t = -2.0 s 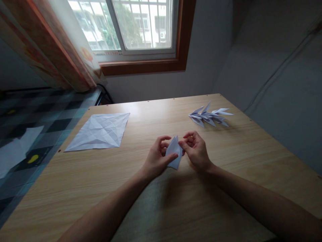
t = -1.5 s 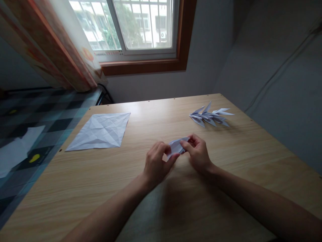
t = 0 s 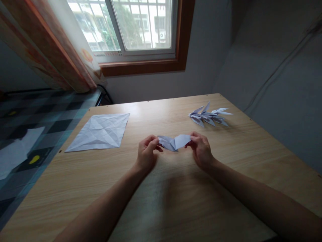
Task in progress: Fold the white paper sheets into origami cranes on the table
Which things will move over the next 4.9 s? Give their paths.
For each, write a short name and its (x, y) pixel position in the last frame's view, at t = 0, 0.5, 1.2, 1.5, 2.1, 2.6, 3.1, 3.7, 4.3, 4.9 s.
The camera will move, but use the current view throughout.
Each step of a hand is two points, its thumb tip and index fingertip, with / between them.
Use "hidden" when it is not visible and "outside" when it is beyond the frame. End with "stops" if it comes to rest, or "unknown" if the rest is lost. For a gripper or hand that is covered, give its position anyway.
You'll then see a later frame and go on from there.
white origami crane: (175, 143) (174, 133) (180, 127) (189, 116) stops
creased white paper sheet: (101, 132) (101, 132) (101, 132) (101, 132) (101, 132) (137, 138) (171, 153) (170, 154) (167, 152) (167, 151)
left hand: (159, 140)/(159, 146) (152, 133)/(150, 137) (152, 131)/(150, 135) (156, 136)/(153, 137) (143, 134)/(134, 128) (161, 158)/(152, 145) (169, 159)/(168, 142) (161, 162)/(154, 141) (162, 160)/(151, 141) (162, 160)/(150, 141)
right hand: (190, 138)/(189, 144) (196, 131)/(198, 134) (195, 125)/(196, 128) (201, 118)/(202, 121) (210, 122)/(213, 122) (201, 129)/(203, 125) (174, 160)/(170, 142) (188, 143)/(189, 137) (193, 135)/(197, 130) (196, 135)/(201, 131)

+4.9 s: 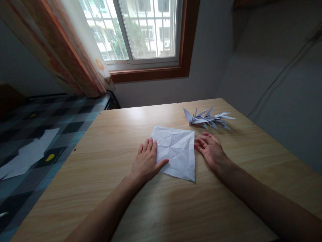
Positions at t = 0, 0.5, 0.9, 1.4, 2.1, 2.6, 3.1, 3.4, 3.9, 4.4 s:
creased white paper sheet: (172, 151) (173, 147) (175, 144) (173, 150) (175, 144) (173, 146) (173, 146) (175, 147) (169, 149) (169, 148)
left hand: (167, 159)/(156, 142) (165, 157)/(154, 136) (153, 145)/(135, 125) (152, 160)/(161, 147) (155, 147)/(145, 128) (170, 158)/(171, 144) (164, 154)/(160, 140) (159, 153)/(158, 140) (175, 165)/(176, 162) (176, 168)/(174, 164)
right hand: (199, 137)/(204, 134) (187, 146)/(186, 140) (198, 148)/(197, 147) (193, 155)/(186, 152) (190, 146)/(197, 130) (171, 153)/(170, 134) (180, 154)/(179, 138) (190, 158)/(187, 143) (187, 167)/(187, 167) (188, 169)/(188, 173)

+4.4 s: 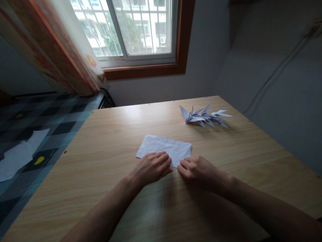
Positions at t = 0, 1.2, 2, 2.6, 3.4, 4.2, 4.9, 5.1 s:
creased white paper sheet: (164, 149) (159, 144) (159, 143) (152, 138) (166, 153) (167, 155) (165, 150) (166, 150)
left hand: (172, 169)/(170, 165) (163, 153)/(166, 150) (168, 164)/(168, 150) (160, 147)/(157, 148) (157, 150)/(151, 130) (160, 154)/(159, 142) (162, 158)/(169, 150) (161, 162)/(171, 152)
right hand: (185, 169)/(185, 174) (181, 150)/(176, 148) (183, 156)/(183, 159) (182, 162)/(175, 159) (179, 166)/(172, 166) (184, 164)/(179, 166) (178, 157)/(172, 157) (183, 161)/(177, 161)

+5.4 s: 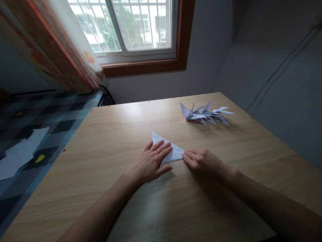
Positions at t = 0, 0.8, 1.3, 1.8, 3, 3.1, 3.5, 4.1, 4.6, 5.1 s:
creased white paper sheet: (166, 149) (175, 149) (177, 151) (167, 146) (169, 145) (170, 145) (174, 145) (170, 151) stops
left hand: (172, 168)/(173, 149) (168, 147)/(166, 146) (163, 142)/(155, 154) unknown
right hand: (188, 158)/(186, 161) (178, 154)/(175, 149) (179, 149)/(186, 155) (166, 152)/(166, 146) (171, 148)/(170, 148) (171, 148)/(170, 148) (174, 146)/(177, 140) (182, 147)/(172, 141) (166, 164)/(166, 133) (168, 166)/(167, 139)

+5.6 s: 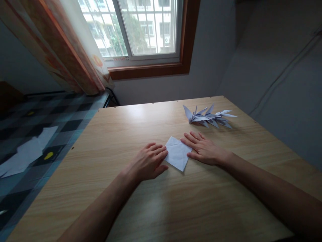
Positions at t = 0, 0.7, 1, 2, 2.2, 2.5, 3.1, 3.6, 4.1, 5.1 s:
creased white paper sheet: (177, 153) (171, 146) (172, 146) (173, 146) (174, 147) (175, 146) (177, 149) (177, 149) (177, 151) (176, 151)
left hand: (168, 167)/(169, 156) (170, 161)/(166, 160) (167, 154)/(166, 155) (170, 161)/(173, 155) (175, 166)/(174, 154) (174, 162)/(173, 152) (172, 163)/(172, 148) (173, 165)/(172, 148) (172, 163)/(173, 151) (174, 166)/(173, 151)
right hand: (187, 154)/(181, 140) (177, 162)/(178, 158) (179, 156)/(182, 158) (183, 158)/(177, 154) (191, 161)/(186, 156) (184, 167)/(183, 162) (187, 148)/(184, 143) (188, 149)/(185, 143) (188, 149)/(182, 153) (188, 159)/(178, 155)

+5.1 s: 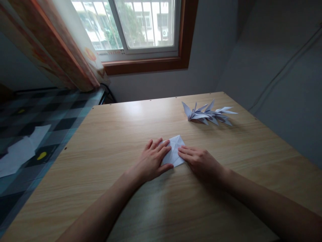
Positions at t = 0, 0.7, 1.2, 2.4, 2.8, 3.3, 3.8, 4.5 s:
left hand: (172, 166)/(171, 150) (174, 169)/(169, 138) (172, 164)/(168, 137) (166, 153)/(166, 155) (165, 153)/(164, 156) (168, 159)/(170, 160) (165, 157)/(173, 160) (163, 156)/(166, 155)
right hand: (187, 159)/(177, 155) (182, 167)/(185, 167) (182, 171)/(182, 165) (187, 150)/(186, 151) (181, 158)/(178, 158) (170, 174)/(166, 159) (175, 163)/(171, 158) (183, 160)/(180, 163)

